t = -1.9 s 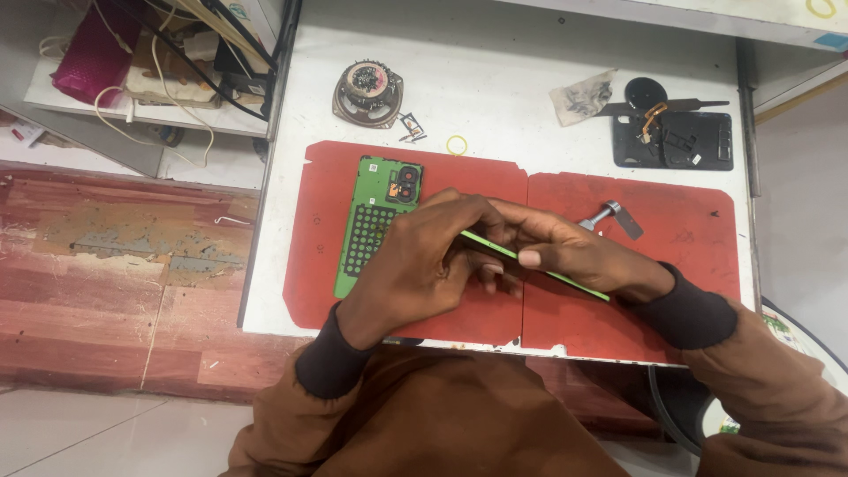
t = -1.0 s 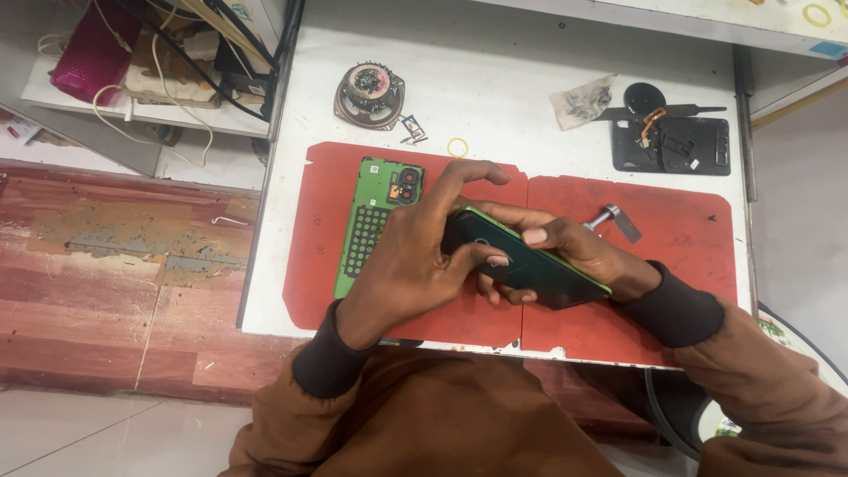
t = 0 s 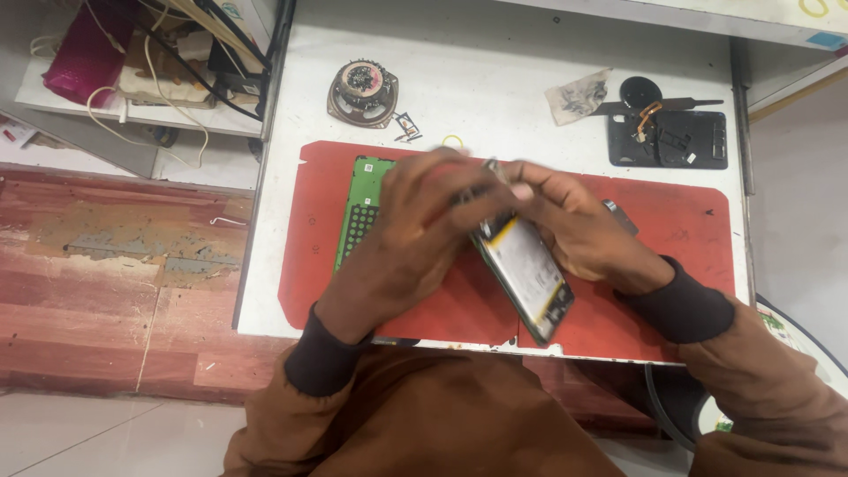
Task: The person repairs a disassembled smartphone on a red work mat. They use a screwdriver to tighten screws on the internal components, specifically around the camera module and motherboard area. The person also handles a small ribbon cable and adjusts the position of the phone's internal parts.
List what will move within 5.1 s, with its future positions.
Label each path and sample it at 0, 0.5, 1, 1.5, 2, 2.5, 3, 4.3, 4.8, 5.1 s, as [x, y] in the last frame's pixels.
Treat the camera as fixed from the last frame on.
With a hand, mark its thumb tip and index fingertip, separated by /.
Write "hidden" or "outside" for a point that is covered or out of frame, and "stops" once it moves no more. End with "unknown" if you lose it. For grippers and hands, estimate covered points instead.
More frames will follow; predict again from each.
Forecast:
opened smartphone with exposed battery: [517, 258] [486, 225] [484, 234] [486, 236] [477, 242] stops
grey precision screwdriver: hidden hidden hidden hidden [615, 222] [629, 177] [502, 175] [387, 190] [387, 187] [436, 163]
left hand: [471, 226]/[513, 194] [485, 237]/[483, 196] [520, 271]/[497, 202] [518, 269]/[494, 203] [518, 273]/[495, 201] [503, 262]/[499, 209] [523, 337]/[526, 310] [511, 343]/[509, 321] [511, 340]/[516, 319] [439, 266]/[436, 251]
right hand: [518, 192]/[493, 187] [514, 178]/[512, 176] [514, 190]/[526, 203] [518, 179]/[531, 189] [616, 221]/[611, 203] [645, 188]/[628, 164] [510, 192]/[501, 177] [405, 203]/[400, 127] [407, 197]/[400, 126] [450, 176]/[462, 96]

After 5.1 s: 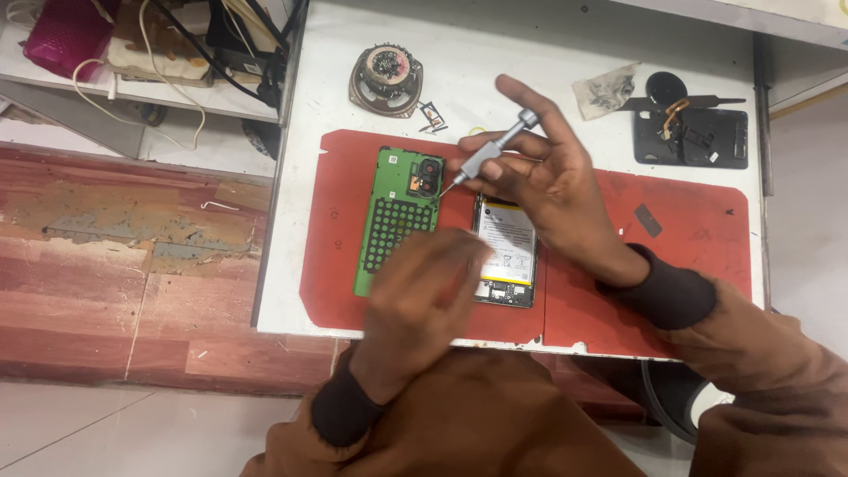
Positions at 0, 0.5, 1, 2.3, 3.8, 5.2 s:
grey precision screwdriver: [485, 155] [520, 165] [522, 164] [599, 167] stops
left hand: [480, 261]/[477, 246] [472, 216]/[463, 196] [460, 217]/[462, 204] [511, 250]/[540, 201] [506, 256]/[543, 197] [510, 247]/[541, 192]
right hand: [491, 168]/[505, 85] [529, 177]/[547, 93] [531, 175]/[553, 90] [601, 173]/[636, 108] [593, 176]/[626, 115] [593, 174]/[635, 109]

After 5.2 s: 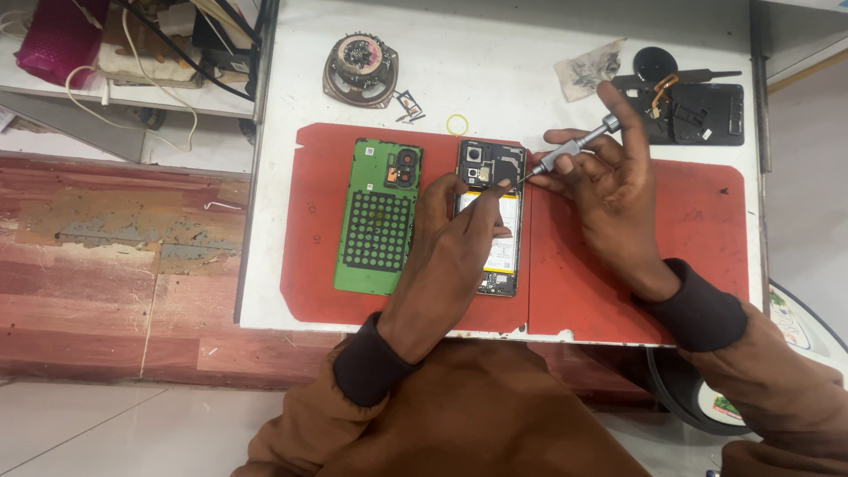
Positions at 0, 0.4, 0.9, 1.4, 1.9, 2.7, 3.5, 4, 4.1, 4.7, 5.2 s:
grey precision screwdriver: [566, 154] [577, 151] [573, 152] [557, 164] [534, 171] [539, 172] [538, 173] stops
left hand: [478, 237]/[503, 180] [479, 238]/[500, 185] [482, 235]/[498, 189] [477, 236]/[502, 177] [482, 240]/[497, 180] [500, 258]/[504, 235] [457, 236]/[471, 193] [461, 233]/[471, 200] [460, 230]/[470, 196] [457, 232]/[469, 186] [454, 234]/[469, 191]
right hand: [564, 158]/[607, 87] [570, 151]/[625, 83] [568, 160]/[622, 87] [577, 181]/[583, 111] [556, 175]/[526, 138] [573, 173]/[536, 149] [560, 172]/[535, 132] [552, 170]/[534, 136] [552, 170]/[536, 136] [534, 188]/[562, 110] [534, 186]/[564, 109]

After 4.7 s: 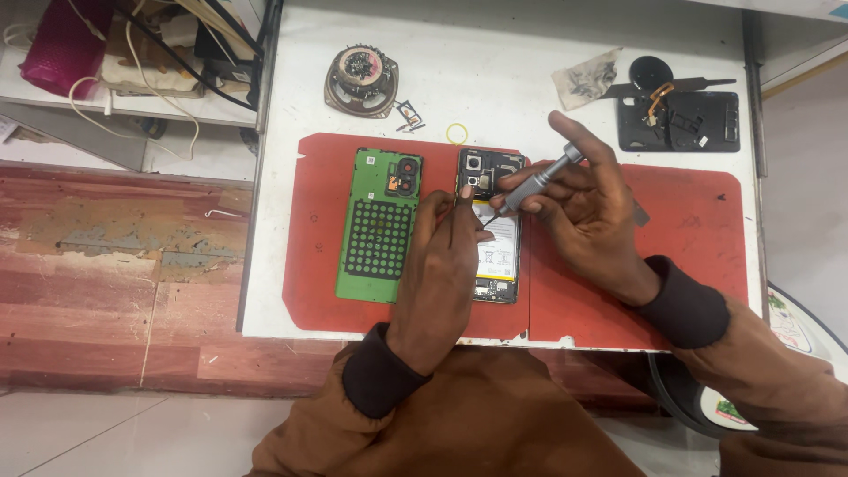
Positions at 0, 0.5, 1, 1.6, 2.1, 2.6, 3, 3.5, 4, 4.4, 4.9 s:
grey precision screwdriver: [531, 187] [532, 184] [531, 186] [550, 161] [530, 168] [502, 172] [496, 174] [493, 184] [507, 174] [493, 189] [492, 186]
left hand: [458, 241]/[468, 195] [455, 243]/[469, 200] [459, 243]/[469, 212] [456, 247]/[467, 194] [457, 247]/[467, 191] [452, 251]/[463, 193] [461, 250]/[468, 193] [458, 249]/[467, 199] [463, 249]/[469, 199] [461, 247]/[470, 213] [459, 253]/[462, 206]
right hand: [533, 195]/[558, 118] [533, 194]/[560, 118] [533, 193]/[559, 118] [547, 171]/[593, 98] [528, 179]/[555, 112] [530, 178]/[497, 129] [529, 176]/[480, 148] [514, 193]/[479, 162] [532, 173]/[494, 132] [506, 185]/[477, 158] [505, 186]/[483, 150]

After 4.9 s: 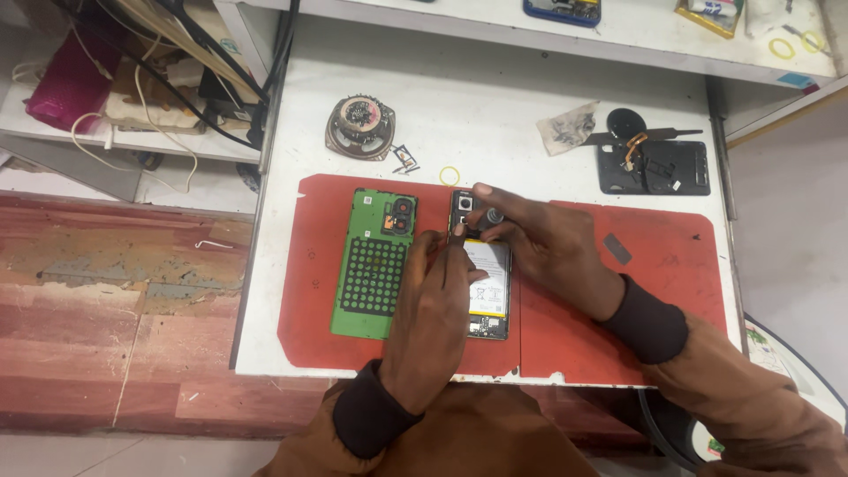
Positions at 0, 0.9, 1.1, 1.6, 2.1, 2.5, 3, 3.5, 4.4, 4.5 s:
grey precision screwdriver: [490, 219] [538, 219] [533, 224] [530, 227] [540, 194] [502, 193] [496, 195] stops
left hand: [459, 281]/[462, 237] [481, 266]/[470, 265] [482, 265]/[471, 264] [480, 268]/[474, 268] [475, 269]/[468, 266] [463, 266]/[452, 245] [460, 265]/[449, 230] [458, 276]/[461, 236] [468, 266]/[455, 230] [468, 267]/[455, 231]
right hand: [502, 219]/[482, 186] [539, 235]/[579, 149] [534, 239]/[572, 151] [531, 243]/[569, 158] [535, 206]/[588, 130] [491, 209]/[522, 136] [485, 214]/[514, 141] [484, 213]/[514, 142] stops

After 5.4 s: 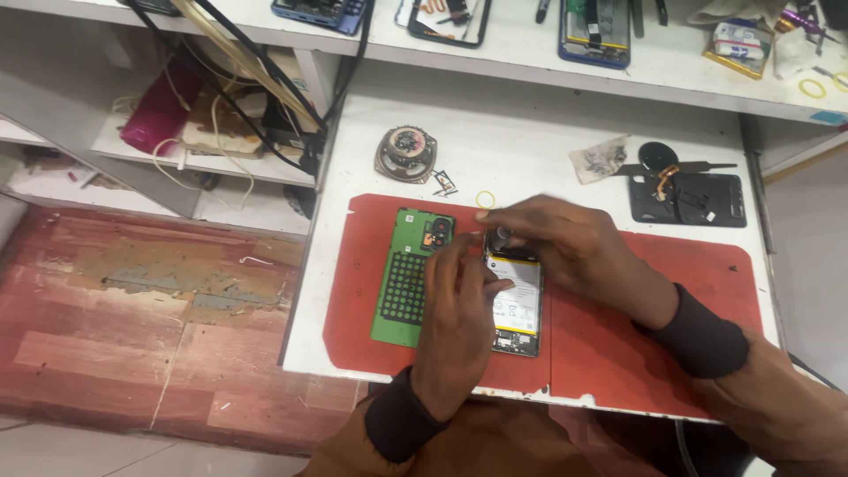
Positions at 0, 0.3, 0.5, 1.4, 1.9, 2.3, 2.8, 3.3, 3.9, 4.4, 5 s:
grey precision screwdriver: [500, 236] [505, 225] [504, 227] [512, 220] [510, 221] [505, 223] [510, 228] [516, 222] [516, 222] [546, 194] [545, 197]
left hand: [500, 280]/[487, 255] [507, 280]/[491, 245] [511, 281]/[492, 248] [522, 283]/[508, 284] [519, 284]/[505, 286] [516, 285]/[503, 286] [518, 294]/[504, 291] [489, 220]/[483, 209] [473, 201]/[464, 195] [479, 217]/[470, 210] [485, 232]/[481, 217]
right hand: [530, 236]/[487, 217] [520, 241]/[492, 195] [514, 242]/[492, 200] [536, 224]/[496, 191] [507, 244]/[495, 192] [513, 234]/[492, 199] [523, 228]/[497, 199] [531, 221]/[505, 192] [529, 229]/[510, 201] [536, 203]/[560, 140] [542, 209]/[583, 142]

